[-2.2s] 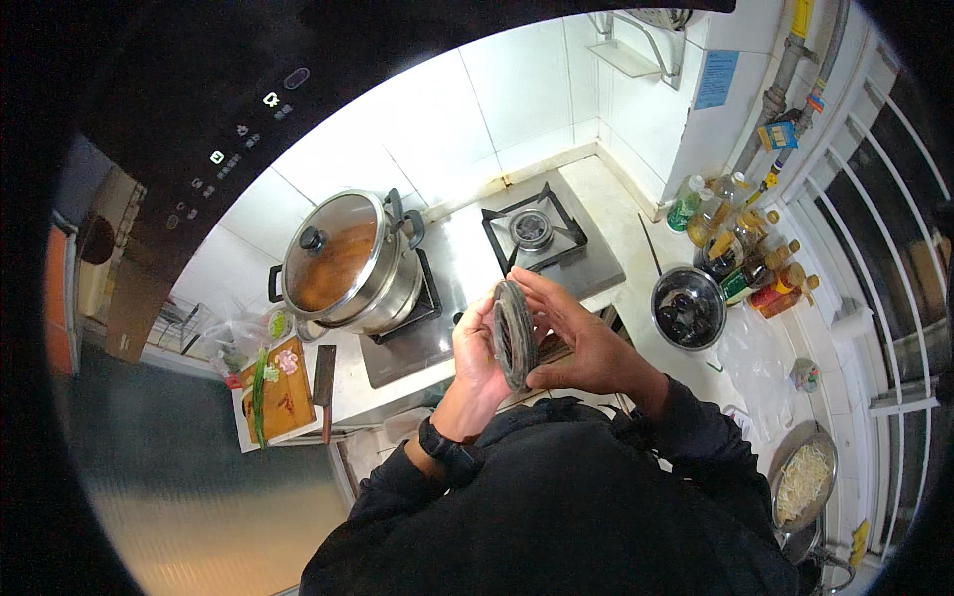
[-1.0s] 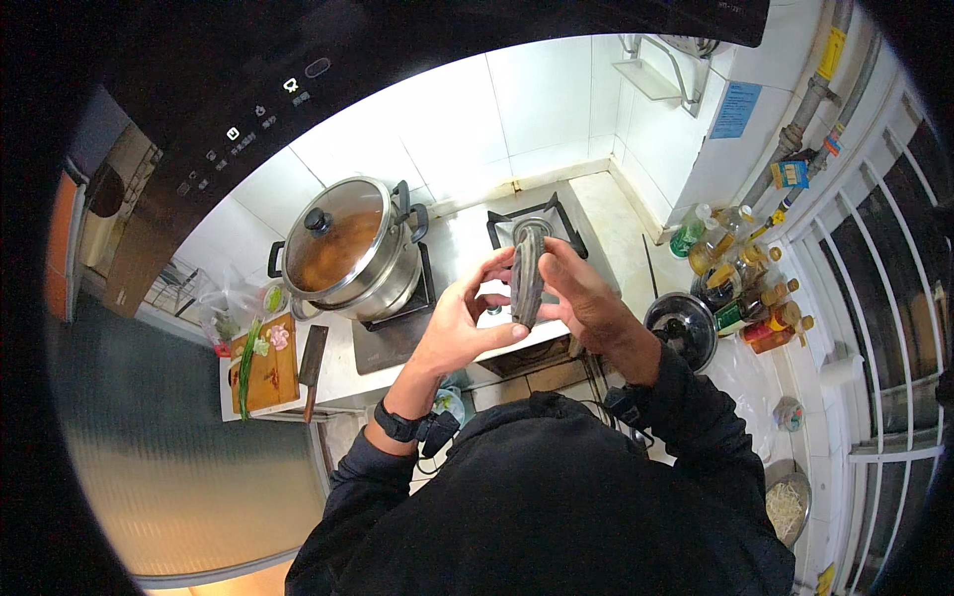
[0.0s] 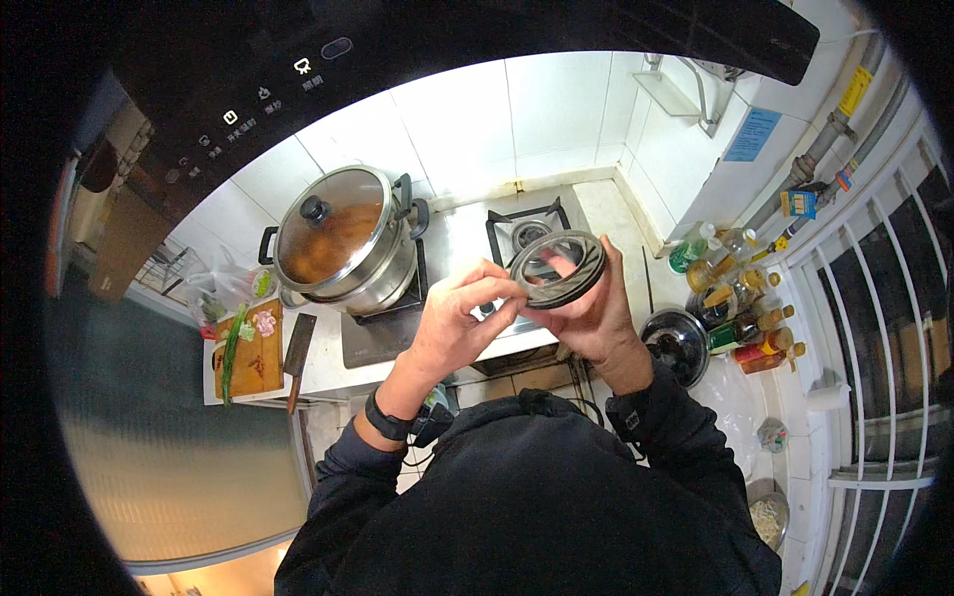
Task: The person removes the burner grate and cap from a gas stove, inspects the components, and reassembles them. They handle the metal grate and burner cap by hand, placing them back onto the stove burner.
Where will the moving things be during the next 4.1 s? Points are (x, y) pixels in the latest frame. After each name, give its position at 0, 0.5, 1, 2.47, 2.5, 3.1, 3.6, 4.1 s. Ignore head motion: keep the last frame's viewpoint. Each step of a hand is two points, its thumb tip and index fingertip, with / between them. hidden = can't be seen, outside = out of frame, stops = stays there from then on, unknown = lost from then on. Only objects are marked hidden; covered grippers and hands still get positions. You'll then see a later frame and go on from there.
gray metal burner ring: (558, 270) (544, 327) (527, 346) (532, 360) (532, 360) (532, 347) (514, 345) (538, 316)
left hand: (516, 305)/(518, 294) (513, 366)/(513, 357) (494, 386)/(489, 375) (532, 362)/(517, 371) (531, 360)/(518, 369) (533, 371)/(525, 331) (513, 376)/(511, 325) (540, 342)/(525, 288)
right hand: (611, 236)/(538, 245) (573, 301)/(540, 306) (514, 361)/(549, 325) (517, 394)/(536, 344) (517, 395)/(536, 345) (538, 346)/(540, 342) (522, 350)/(533, 330) (549, 314)/(553, 307)

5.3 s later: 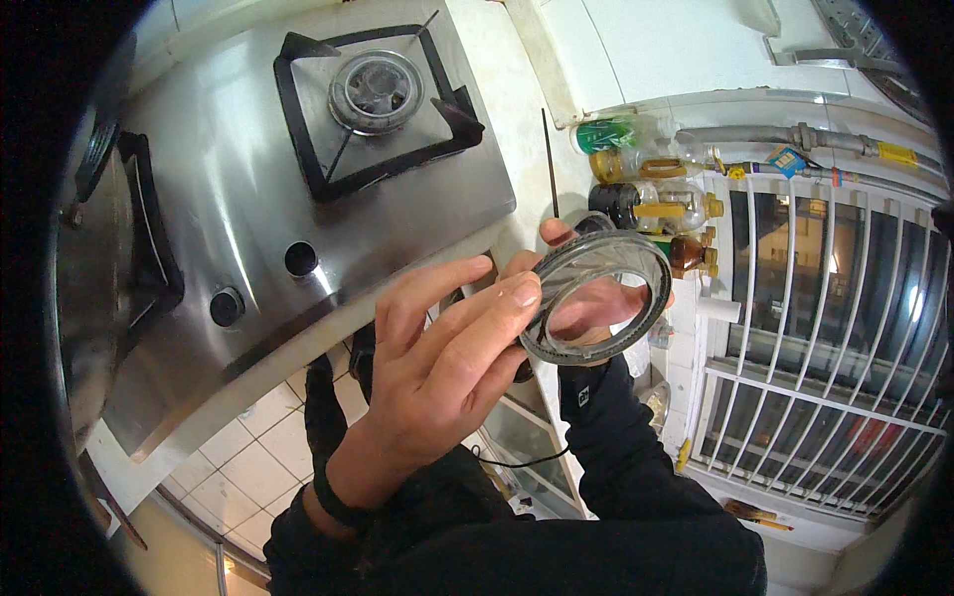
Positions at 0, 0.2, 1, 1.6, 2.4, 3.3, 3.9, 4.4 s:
gray metal burner ring: (593, 298) (584, 286) (517, 217) (518, 209) (407, 76) (388, 85) (385, 82) (376, 80)
left hand: (509, 341)/(526, 293) (493, 334)/(503, 274) (444, 300)/(420, 216) (445, 297)/(417, 214) (378, 335)/(358, 295) (406, 336)/(390, 300) (385, 300)/(369, 262) (312, 87)/(300, 95)
right hand: (683, 294)/(542, 220) (687, 290)/(541, 200) (593, 212)/(474, 229) (598, 193)/(478, 190) (394, 111)/(389, 17) (393, 120)/(352, 45) (390, 110)/(364, 34) (436, 62)/(443, 60)

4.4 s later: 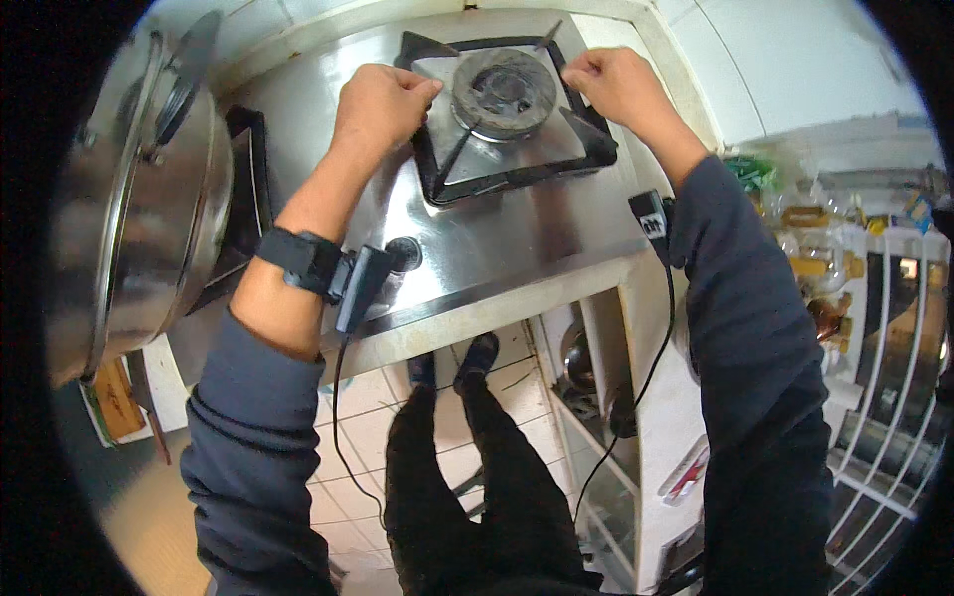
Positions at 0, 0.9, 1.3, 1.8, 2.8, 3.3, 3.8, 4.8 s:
gray metal burner ring: (504, 89) (491, 82) (490, 83) (494, 86) (492, 91) (488, 88) (483, 85) (475, 83)
left hand: (434, 87)/(423, 96) (445, 76)/(436, 79) (442, 77)/(436, 81) (446, 76)/(439, 80) (444, 67)/(433, 74) (447, 70)/(436, 77) (441, 72)/(429, 82) (432, 60)/(425, 61)
right hand: (565, 75)/(573, 75) (544, 65)/(566, 66) (545, 60)/(564, 56) (548, 69)/(568, 67) (515, 125)/(543, 90) (541, 67)/(544, 61) (530, 62)/(555, 61) (524, 51)/(535, 68)

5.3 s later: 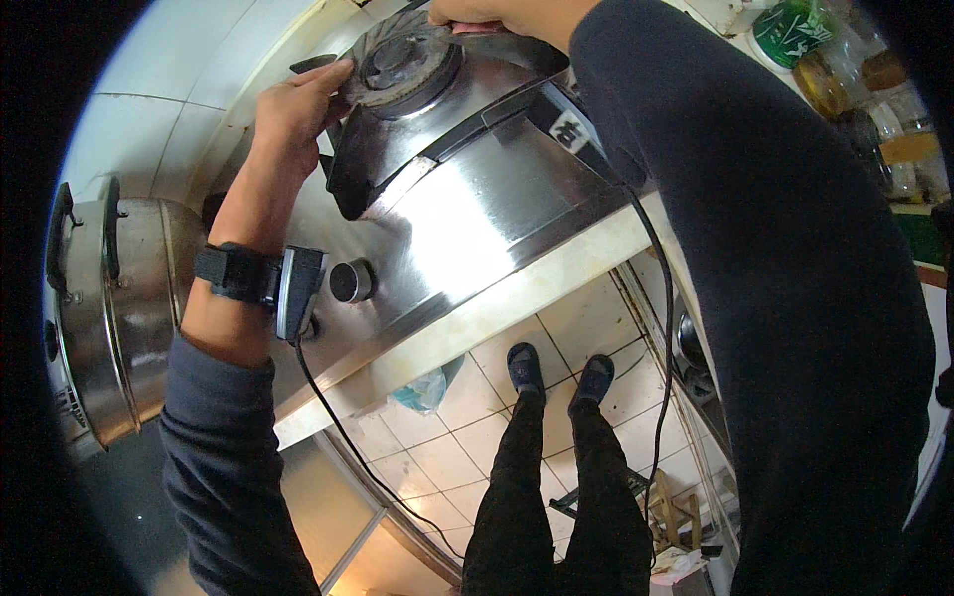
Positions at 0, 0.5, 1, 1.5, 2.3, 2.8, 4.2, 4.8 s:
gray metal burner ring: (401, 64) (391, 63) (402, 66) (407, 60) (417, 65) (432, 60) (388, 67) (385, 65)
left hand: (346, 63)/(351, 71) (340, 73)/(336, 83) (356, 64)/(350, 72) (349, 60)/(348, 67) (361, 63)/(357, 70) (376, 56)/(369, 64) (327, 86)/(335, 94) (333, 84)/(338, 98)
right hand: (445, 2)/(454, 1) outside (428, 12)/outside (426, 6)/outside (443, 5)/outside outside (403, 23)/(430, 10) (396, 16)/outside

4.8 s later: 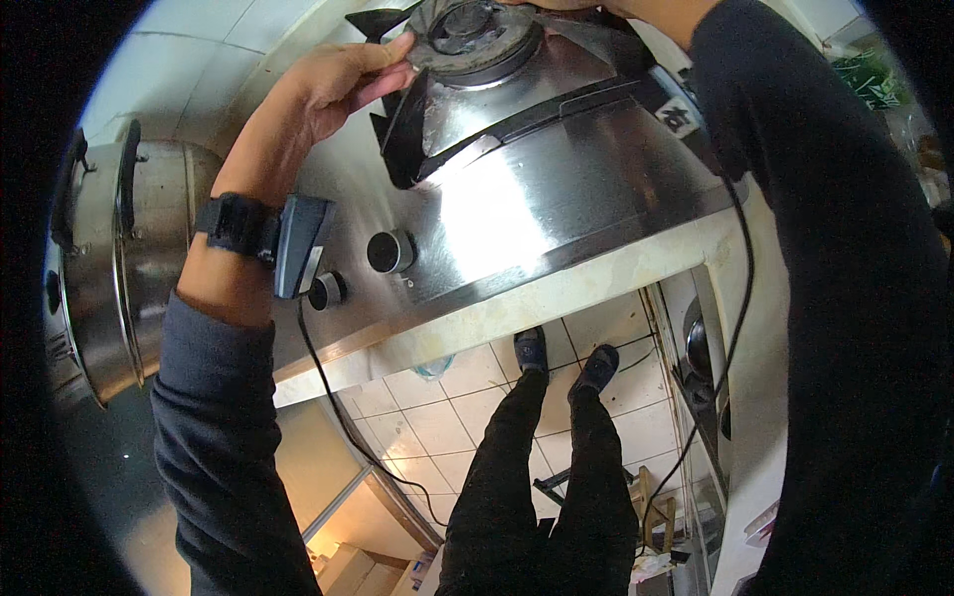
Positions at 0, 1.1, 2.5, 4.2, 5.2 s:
gray metal burner ring: (473, 34) (508, 26) (507, 34) (518, 36) (686, 153)
left hand: (411, 44)/(411, 59) (451, 92)/(470, 38) (475, 103)/(484, 98) (484, 108)/(491, 95) (396, 90)/(410, 67)
right hand: outside (536, 52)/outside (562, 52)/outside (573, 64)/outside unknown

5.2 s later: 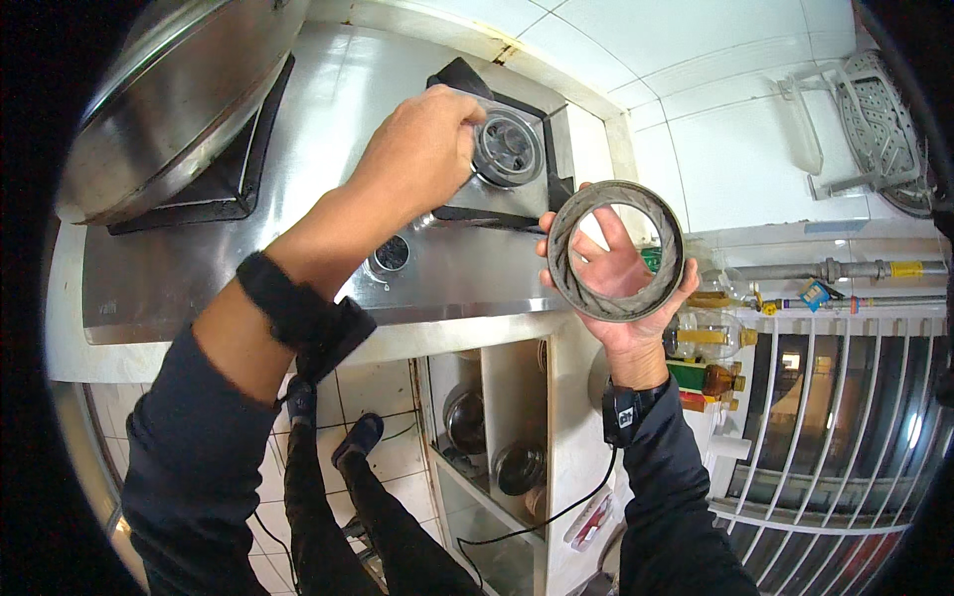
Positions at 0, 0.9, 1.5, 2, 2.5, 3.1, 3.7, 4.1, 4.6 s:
gray metal burner ring: (614, 250) (609, 387) (617, 404) (642, 386) (647, 398) (627, 379) (631, 376) (633, 378) (662, 365)
left hand: (470, 133)/(476, 125) (584, 332)/(588, 319) (599, 356)/(603, 341) (616, 353)/(600, 349) (615, 368)/(612, 354) (639, 392)/(626, 331) (634, 439)/(623, 314) (641, 416)/(624, 322) (624, 420)/(620, 332)
right hand: (714, 260)/(583, 190) (666, 438)/(593, 311) (633, 462)/(611, 335) (721, 355)/(614, 323) (731, 383)/(623, 332) (600, 439)/(663, 318) (612, 437)/(661, 321) (624, 430)/(672, 318) (722, 355)/(669, 323)

